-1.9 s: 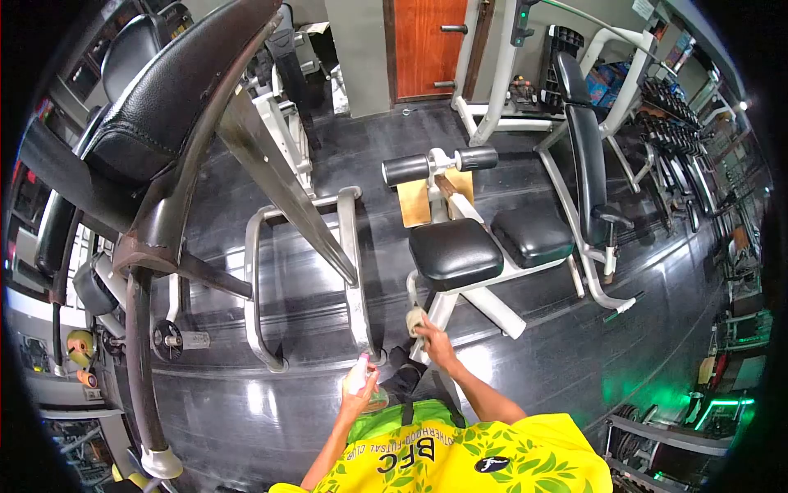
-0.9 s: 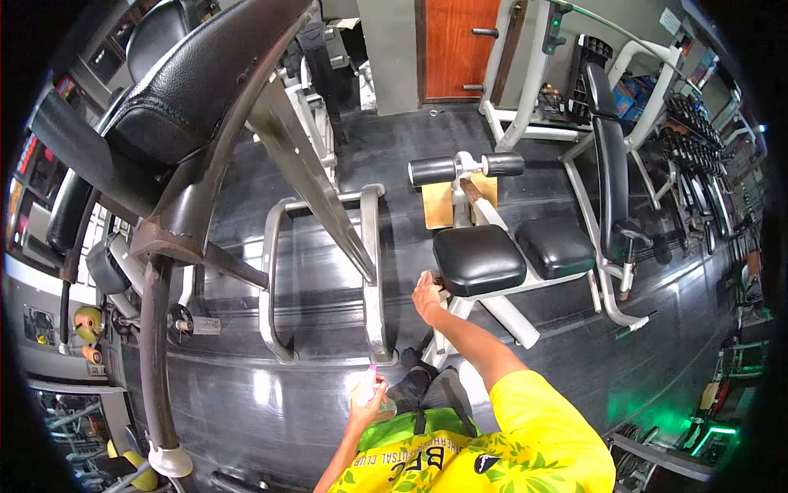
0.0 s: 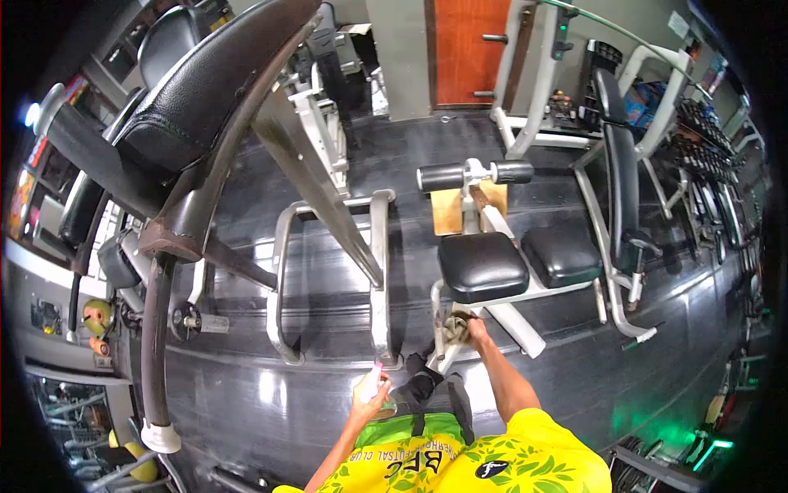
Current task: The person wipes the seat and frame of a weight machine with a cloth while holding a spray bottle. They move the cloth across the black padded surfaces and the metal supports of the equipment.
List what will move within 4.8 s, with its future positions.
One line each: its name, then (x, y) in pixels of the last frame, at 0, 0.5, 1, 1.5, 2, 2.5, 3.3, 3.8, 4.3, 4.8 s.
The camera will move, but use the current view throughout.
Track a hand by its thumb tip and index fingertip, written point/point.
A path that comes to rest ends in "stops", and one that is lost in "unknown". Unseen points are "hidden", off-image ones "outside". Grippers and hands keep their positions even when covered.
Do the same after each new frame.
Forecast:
beige cleaning cloth: (457, 327) (438, 319) (464, 361) (474, 322) (554, 308) (580, 291) (508, 312) (569, 293) (565, 240) (479, 233)
spray bottle with pink nozzle: (373, 386) (370, 390) (407, 365) (435, 361) (494, 341) (507, 340) (496, 345) (485, 330) (486, 301) (485, 300)
left hand: (389, 382)/(386, 374) (386, 387)/(383, 381) (425, 362)/(422, 355) (450, 357)/(447, 350) (510, 335)/(506, 330) (522, 334)/(516, 328) (512, 337)/(507, 332) (500, 320)/(495, 322) (500, 295)/(494, 299) (498, 291)/(494, 291)
right hand: (462, 315)/(455, 311) (444, 312)/(441, 306) (470, 360)/(462, 352) (479, 311)/(473, 310) (563, 298)/(556, 293) (581, 290)/(588, 289) (516, 305)/(515, 297) (586, 288)/(575, 278) (574, 238)/(567, 230) (490, 242)/(477, 234)

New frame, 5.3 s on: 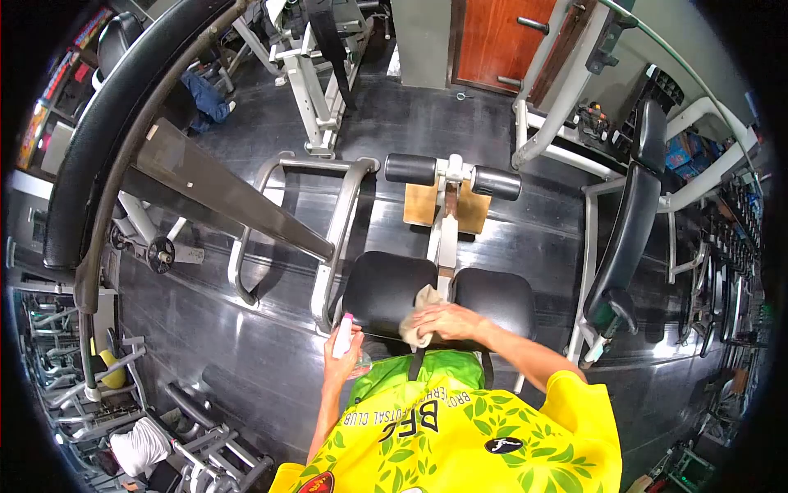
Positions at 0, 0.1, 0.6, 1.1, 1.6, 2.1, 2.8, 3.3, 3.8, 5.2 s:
beige cleaning cloth: (420, 317) (426, 311) (394, 307) (487, 279) (515, 303) (466, 258) (444, 282) (441, 315) (452, 298) (444, 322)
spray bottle with pink nozzle: (345, 341) (347, 342) (350, 336) (403, 330) (419, 343) (417, 336) (397, 342) (399, 337) (391, 333) (397, 338)
left hand: (362, 334)/(358, 329) (363, 335)/(361, 329) (367, 330)/(365, 324) (414, 335)/(408, 333) (427, 348)/(421, 343) (425, 341)/(419, 335) (409, 346)/(406, 340) (413, 342)/(410, 333) (407, 336)/(404, 329) (414, 342)/(411, 333)
right hand: (440, 331)/(422, 334) (449, 312)/(431, 309) (410, 326)/(393, 327) (497, 280)/(497, 270) (524, 303)/(537, 295) (472, 253)/(483, 239) (443, 299)/(445, 293) (440, 332)/(443, 327) (465, 297)/(464, 289) (453, 366)/(449, 365)

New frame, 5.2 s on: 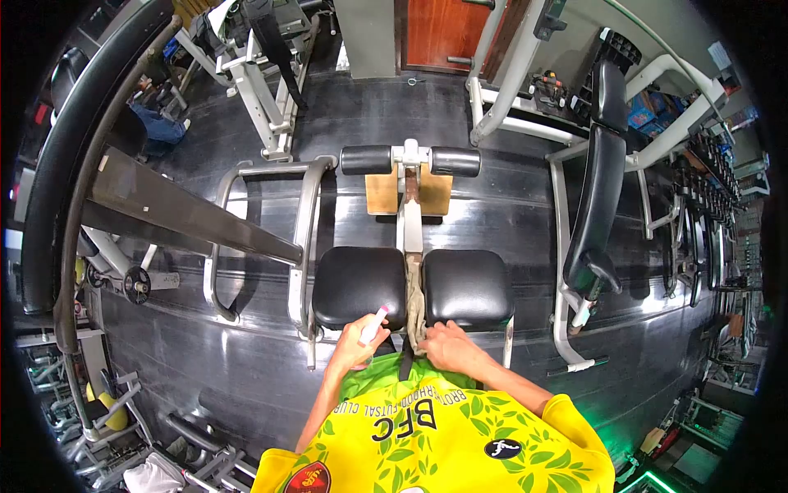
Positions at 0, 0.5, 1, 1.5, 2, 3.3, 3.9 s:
beige cleaning cloth: (416, 308) (415, 269) (414, 269) (414, 308) (463, 384) (538, 314) (543, 308)
spray bottle with pink nozzle: (371, 332) (364, 332) (369, 337) (371, 372) (386, 400) (435, 337) (445, 322)
left hand: (387, 333)/(383, 324) (380, 333)/(376, 325) (386, 338)/(382, 331) (387, 373)/(385, 362) (404, 401)/(401, 391) (445, 342)/(435, 335) (453, 326)/(444, 321)
right hand: (432, 351)/(428, 351) (411, 313)/(409, 283) (415, 307)/(411, 291) (420, 339)/(417, 332) (501, 353)/(479, 348) (571, 302)/(545, 289) (564, 301)/(551, 288)

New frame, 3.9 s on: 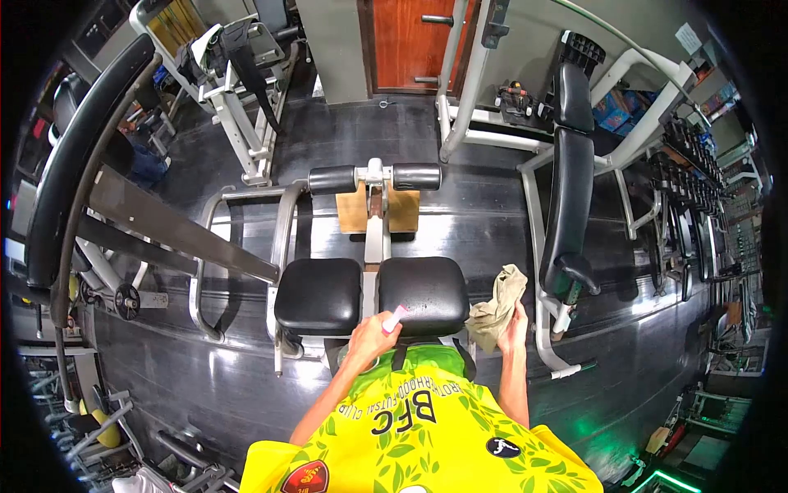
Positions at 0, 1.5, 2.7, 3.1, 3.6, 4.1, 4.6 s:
beige cleaning cloth: (497, 308) (382, 253) (434, 260) (411, 263) (407, 270) (434, 270) (443, 278)
spray bottle with pink nozzle: (392, 323) (369, 314) (373, 315) (374, 316) (368, 322) (359, 328) (352, 331)
left hand: (398, 326)/(392, 322) (381, 314)/(377, 311) (385, 315)/(382, 311) (387, 316)/(384, 311) (382, 322)/(380, 316) (374, 326)/(372, 321) (368, 328)/(367, 322)
right hand: (519, 299)/(505, 287) (381, 261)/(368, 254) (454, 269)/(439, 260) (423, 274)/(405, 267) (396, 284)/(380, 277) (447, 282)/(431, 275) (468, 290)/(450, 282)

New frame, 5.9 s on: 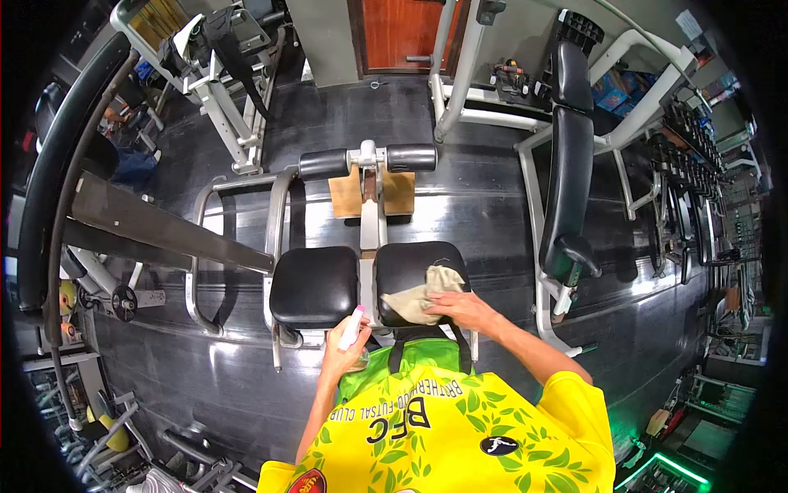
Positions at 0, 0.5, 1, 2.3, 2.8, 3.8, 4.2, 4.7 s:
beige cleaning cloth: (425, 297) (459, 304) (416, 274) (394, 277) (415, 299) (472, 280) (465, 259) (429, 242)
spray bottle with pink nozzle: (351, 333) (349, 331) (352, 327) (340, 339) (342, 335) (351, 329) (352, 316) (345, 304)
left hand: (369, 330)/(367, 323) (366, 329)/(364, 322) (368, 325)/(366, 319) (355, 333)/(352, 325) (359, 333)/(356, 325) (368, 328)/(366, 321) (371, 316)/(369, 309) (363, 302)/(361, 296)
right hand: (453, 310)/(429, 308) (471, 286)/(462, 283) (433, 289)/(430, 265) (372, 319)/(375, 312) (426, 343)/(416, 338) (467, 291)/(466, 282) (467, 265)/(465, 257) (435, 242)/(429, 243)

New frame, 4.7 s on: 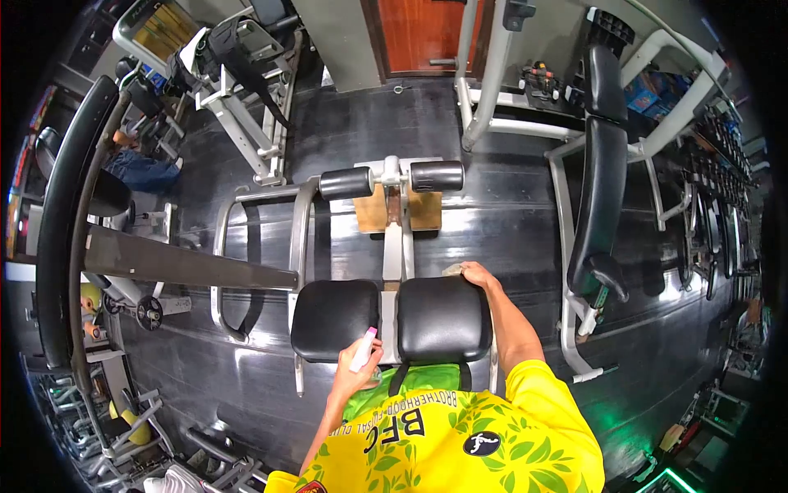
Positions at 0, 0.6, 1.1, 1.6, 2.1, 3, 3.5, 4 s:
beige cleaning cloth: (454, 269) (421, 270) (404, 316) (429, 271) (434, 274) (476, 281) (427, 278) (429, 286)
spray bottle with pink nozzle: (363, 352) (362, 349) (361, 359) (361, 373) (364, 383) (373, 380) (377, 379) (381, 378)
left hand: (382, 351)/(380, 344) (380, 346)/(378, 340) (378, 355)/(376, 346) (379, 368)/(376, 360) (382, 378)/(379, 370) (391, 377)/(390, 369) (396, 375)/(394, 368) (399, 375)/(397, 367)
right hand: (460, 270)/(455, 269) (398, 284)/(389, 281) (387, 348)/(389, 349) (413, 282)/(404, 274) (446, 284)/(432, 276) (482, 293)/(468, 284) (406, 298)/(400, 292) (436, 293)/(437, 276)

